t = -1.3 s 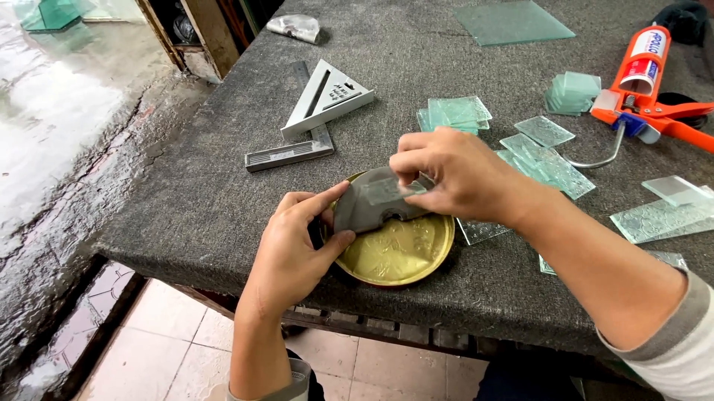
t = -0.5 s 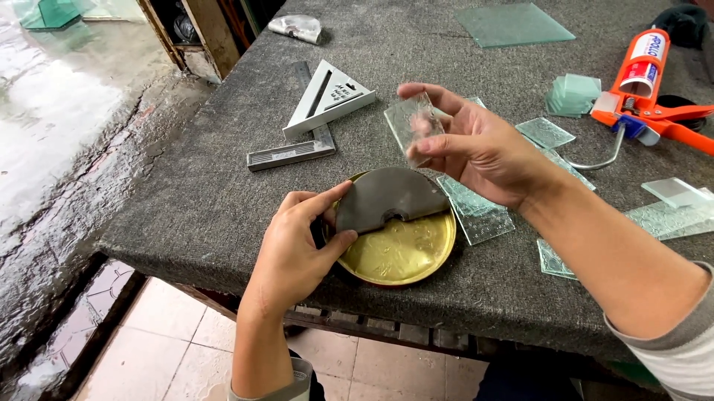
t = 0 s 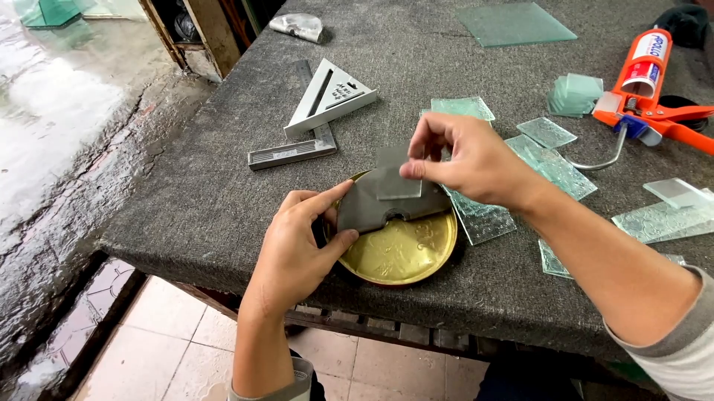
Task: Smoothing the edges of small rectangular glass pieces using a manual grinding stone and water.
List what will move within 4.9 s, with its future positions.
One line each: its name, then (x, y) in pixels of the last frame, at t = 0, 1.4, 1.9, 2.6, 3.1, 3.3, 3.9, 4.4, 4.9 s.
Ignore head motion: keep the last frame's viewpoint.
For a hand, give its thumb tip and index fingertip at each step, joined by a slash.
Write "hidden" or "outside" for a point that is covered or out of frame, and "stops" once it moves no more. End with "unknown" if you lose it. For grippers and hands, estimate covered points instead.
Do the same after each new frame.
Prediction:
small rectangular glass piece: (398, 173) (398, 174) (398, 181) (400, 195) (401, 200) (402, 199) (412, 138) (417, 137) (405, 161)
right hand: (400, 169)/(416, 156) (401, 175)/(419, 161) (400, 181)/(417, 167) (406, 198)/(417, 198) (405, 204)/(418, 201) (405, 203)/(419, 201) (409, 154)/(416, 143) (418, 156)/(412, 115) (405, 171)/(410, 155)

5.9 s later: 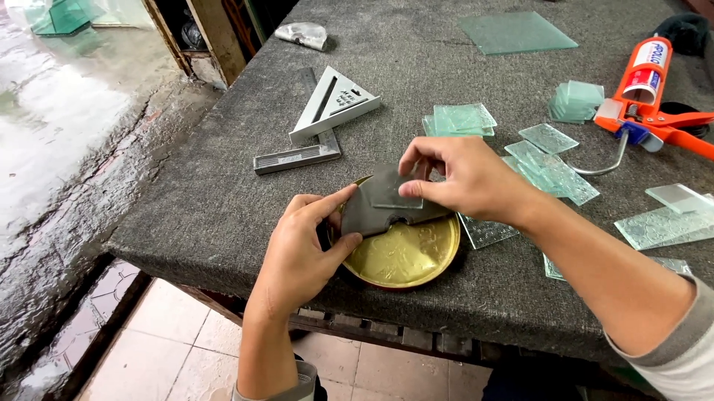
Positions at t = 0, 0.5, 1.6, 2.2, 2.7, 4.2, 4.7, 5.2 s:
small rectangular glass piece: (397, 186) (398, 213) (392, 191) (434, 130) (403, 172) (400, 199) (413, 161) (489, 93)
right hand: (404, 187)/(406, 177) (408, 217)/(414, 211) (395, 192)/(410, 191) (423, 152)/(429, 104) (395, 186)/(401, 159) (401, 209)/(416, 207) (417, 167)/(426, 161) (509, 95)/(511, 67)

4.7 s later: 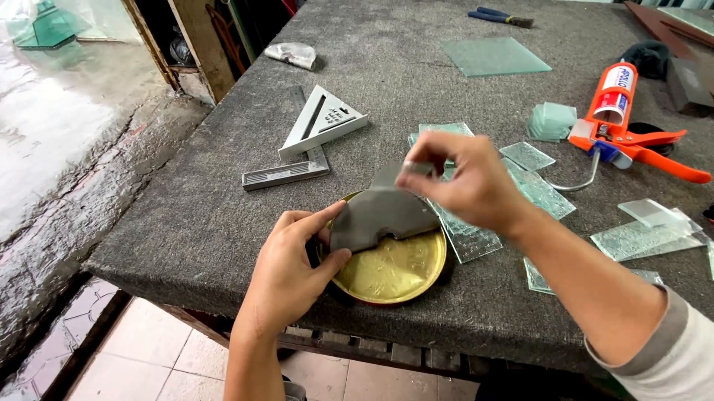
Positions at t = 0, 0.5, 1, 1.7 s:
small rectangular glass piece: (399, 178) (470, 115) (512, 121) hidden
right hand: (404, 185)/(412, 179) (489, 117)/(490, 91) (521, 105)/(518, 95) (453, 165)/(444, 127)

